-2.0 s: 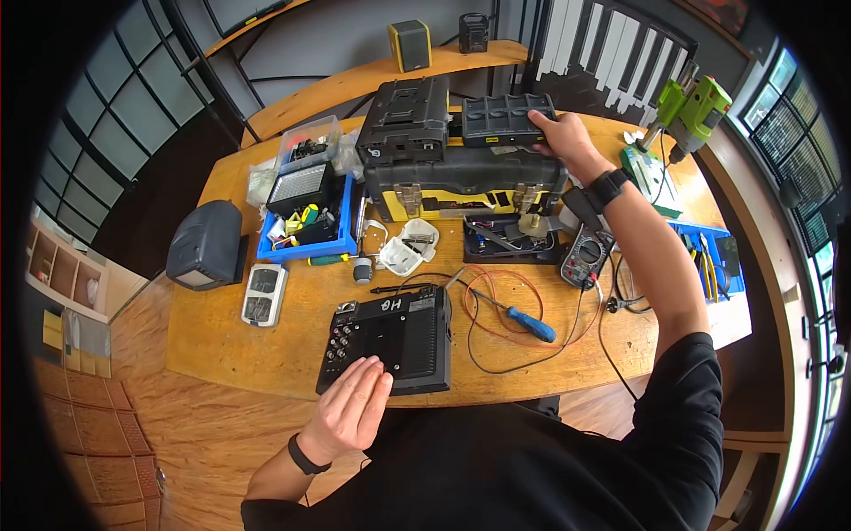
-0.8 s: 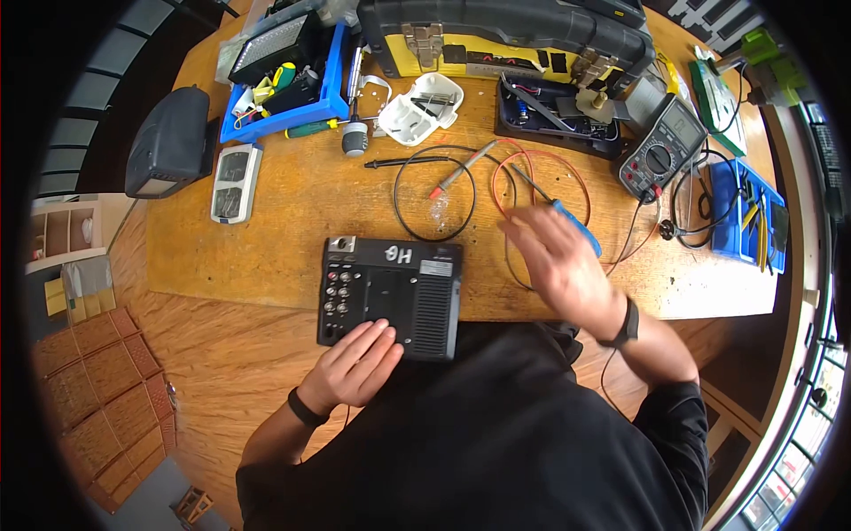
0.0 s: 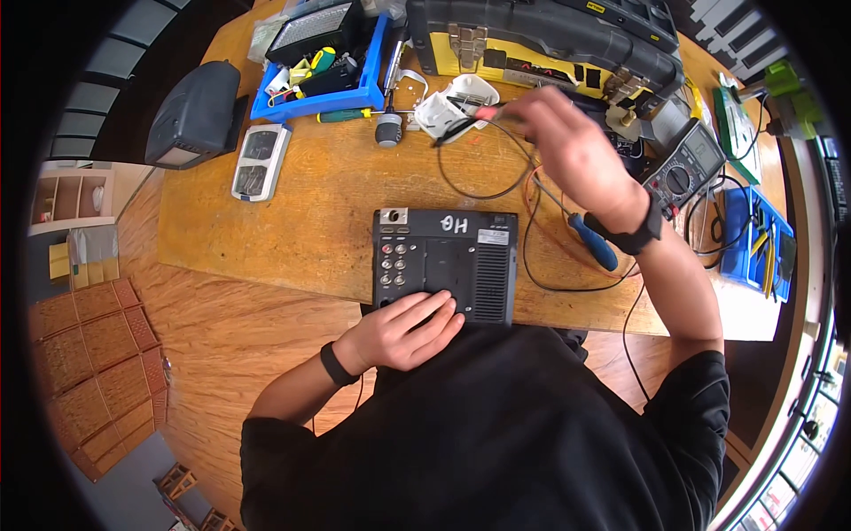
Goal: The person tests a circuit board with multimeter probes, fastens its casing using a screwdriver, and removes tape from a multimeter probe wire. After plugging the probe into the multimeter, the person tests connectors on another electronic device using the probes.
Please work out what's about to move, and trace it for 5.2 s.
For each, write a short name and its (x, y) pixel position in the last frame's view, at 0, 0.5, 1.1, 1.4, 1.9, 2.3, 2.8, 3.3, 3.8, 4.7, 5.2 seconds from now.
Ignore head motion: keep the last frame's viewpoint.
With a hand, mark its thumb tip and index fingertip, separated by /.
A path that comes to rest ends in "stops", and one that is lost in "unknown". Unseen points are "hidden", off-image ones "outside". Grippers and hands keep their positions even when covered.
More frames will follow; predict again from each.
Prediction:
black monitor marked HQ: (444, 265) (496, 239) (483, 243) (448, 251) (498, 246) stops
red and grey multimeter probe: (495, 113) (743, 223) (746, 252) (747, 266) (747, 288) (596, 329) (613, 335) (623, 338) (600, 344) (622, 314) (596, 303)
black multimeter probe: (456, 130) (604, 155) (815, 167) (783, 181) (681, 219) (563, 276) (574, 276) (580, 276) (567, 276) (585, 257) (532, 148)
left hand: (444, 323)/(456, 315) (495, 300)/(511, 290) (467, 308)/(485, 294) (434, 313)/(455, 296) (487, 310)/(506, 298) (511, 243)/(531, 234) (556, 214)/(556, 201) (564, 217)/(556, 208) (563, 213)/(559, 202) (527, 268)/(532, 271) (490, 174)/(533, 179)
right hand: (531, 132)/(515, 111) (706, 211)/(716, 179) unknown

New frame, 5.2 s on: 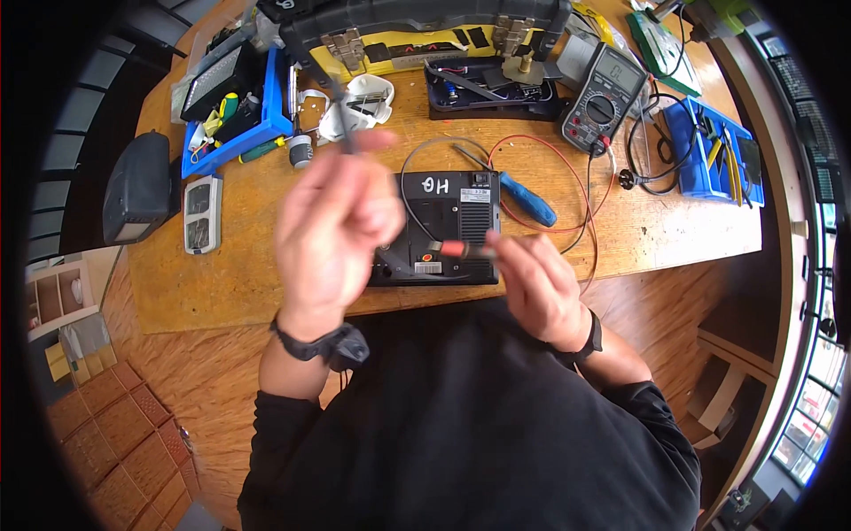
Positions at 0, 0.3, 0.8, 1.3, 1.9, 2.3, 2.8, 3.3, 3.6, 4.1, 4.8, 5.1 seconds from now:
red and grey multimeter probe: (473, 250) (502, 216) (509, 213) (509, 216) (604, 102) (590, 109) (591, 126) (537, 204) (541, 203) (541, 205) (534, 202) (525, 201)
black multimeter probe: (346, 122) (447, 219) (436, 225) (440, 225) (426, 216) (435, 216) (437, 217) (500, 220) (495, 210) (494, 210) (497, 207) (486, 208)
left hand: (345, 161)/(396, 151) (425, 240)/(422, 231) (421, 245)/(416, 232) (429, 241)/(425, 227) (411, 239)/(410, 230) (420, 237)/(418, 228) (420, 241)/(422, 226) (491, 237)/(494, 209) (487, 227)/(487, 202) (483, 227)/(484, 203) (489, 226)/(497, 188) (480, 228)/(493, 185)
right hand: (507, 264)/(491, 241) (518, 233)/(515, 210) (525, 233)/(527, 207) (525, 241)/(532, 213) (603, 111)/(611, 103) (608, 122)/(602, 102) (590, 134)/(595, 116) (538, 217)/(538, 190) (541, 215)/(541, 192) (540, 218)/(549, 197) (534, 219)/(536, 189) (535, 222)/(531, 191)

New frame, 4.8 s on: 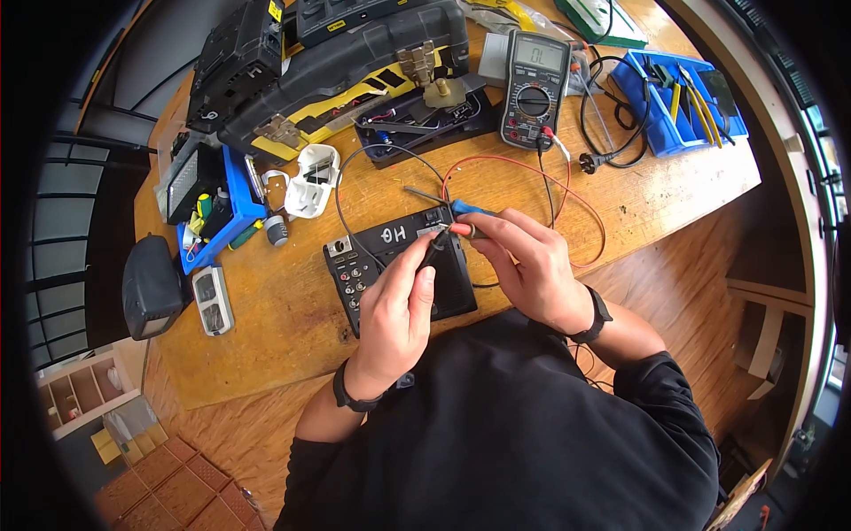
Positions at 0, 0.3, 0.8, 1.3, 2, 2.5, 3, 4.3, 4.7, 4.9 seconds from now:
red and grey multimeter probe: (471, 231) (458, 235) (518, 253) (485, 138) (373, 93) (400, 113) (371, 147) (370, 163) (403, 209) (415, 229)
black multimeter probe: (433, 248) (424, 253) (394, 322) (274, 215) (202, 171) (236, 165) (241, 209) (248, 223) (243, 264) (242, 300)
left hand: (429, 269)/(429, 231) (424, 272)/(424, 228) (394, 295)/(383, 275) (298, 198)/(315, 162) (259, 136)/(233, 117) (273, 141)/(262, 120) (314, 159)/(284, 135) (307, 164)/(283, 132) (297, 191)/(280, 159) (304, 196)/(281, 164)
right hand: (478, 247)/(467, 219) (476, 250)/(458, 225) (511, 287)/(486, 268) (451, 125)/(419, 110) (318, 124)/(305, 84) (318, 140)/(323, 95) (323, 156)/(339, 121) (326, 170)/(336, 136) (401, 176)/(385, 133) (533, 96)/(530, 83)

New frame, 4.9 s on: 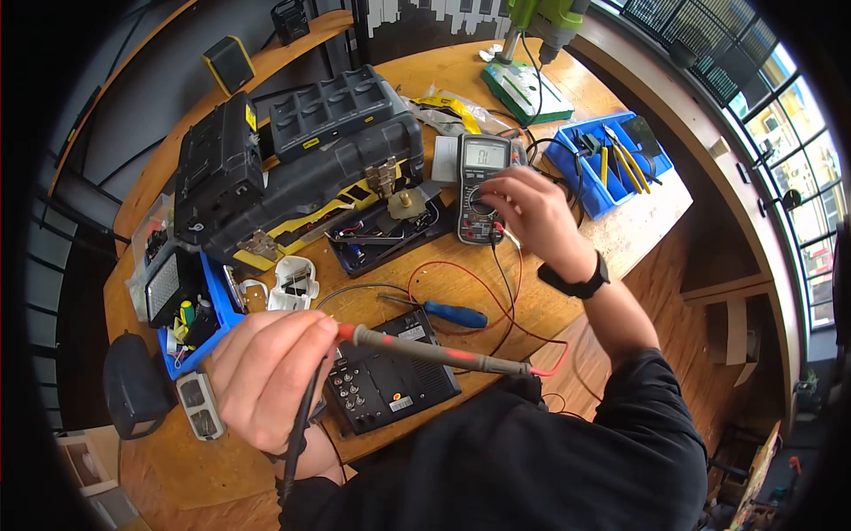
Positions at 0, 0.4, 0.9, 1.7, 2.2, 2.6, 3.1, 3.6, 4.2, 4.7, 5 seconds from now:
red and grey multimeter probe: (432, 352) (451, 364) (451, 366) (482, 359) (482, 346) (484, 348) (481, 363) (481, 371) (475, 366) stops
black multimeter probe: (300, 422) (322, 436) (321, 435) (349, 422) (345, 399) (344, 404) (351, 419) (351, 431) (347, 430) (348, 431) (349, 423)
left hand: (330, 330)/(324, 313) (354, 339)/(354, 328) (350, 343)/(352, 330) (387, 333)/(391, 317) (392, 335)/(392, 312) (390, 335)/(390, 317) (399, 340)/(399, 327) (393, 349)/(400, 334) (386, 343)/(392, 330) (398, 345)/(392, 335) (397, 339)/(394, 329)
right hand: (487, 205)/(484, 194) (496, 211)/(480, 200) (496, 214)/(480, 204) (428, 379)/(421, 328) (431, 354)/(439, 335) (424, 347)/(437, 336) (431, 369)/(431, 341) (493, 210)/(492, 198) (483, 209)/(485, 202) (483, 208)/(485, 201) (460, 267)/(467, 221)

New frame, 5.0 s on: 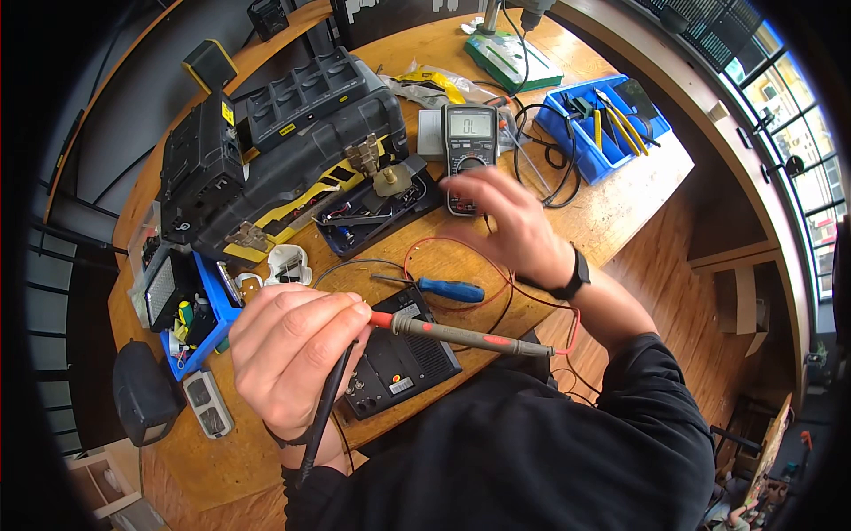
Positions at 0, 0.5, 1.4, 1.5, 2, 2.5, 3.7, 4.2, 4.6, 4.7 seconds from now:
red and grey multimeter probe: (459, 336) (474, 323) (474, 334) (474, 332) (463, 334) (464, 334) (465, 333) stops
black multimeter probe: (326, 408) (331, 390) (333, 390) (333, 390) (320, 403) (322, 402) (323, 401) stops
left hand: (373, 317)/(365, 305) (388, 308)/(381, 289) (390, 316)/(382, 292) (389, 315)/(383, 293) (366, 312)/(366, 300) (377, 316)/(372, 303) (379, 315)/(372, 303) stops
right hand: (446, 239)/(448, 189) (420, 324)/(423, 306) (422, 334)/(427, 317) (421, 337)/(426, 314) (466, 186)/(463, 161) (493, 170)/(489, 153) (493, 168)/(488, 152) (493, 169)/(490, 152) stops

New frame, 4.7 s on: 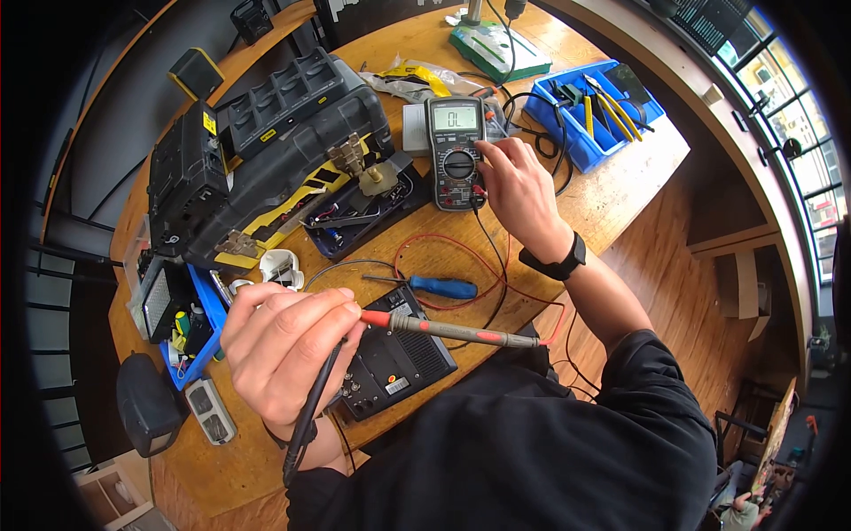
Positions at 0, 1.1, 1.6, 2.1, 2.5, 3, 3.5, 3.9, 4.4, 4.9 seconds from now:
right hand: (483, 167)/(479, 147) (487, 172)/(475, 141) (486, 173)/(475, 142) (470, 193)/(482, 188) (469, 189)/(486, 187) (474, 187)/(490, 189) (469, 193)/(487, 191) (474, 189)/(491, 189) (485, 176)/(501, 165) (471, 188)/(482, 165)

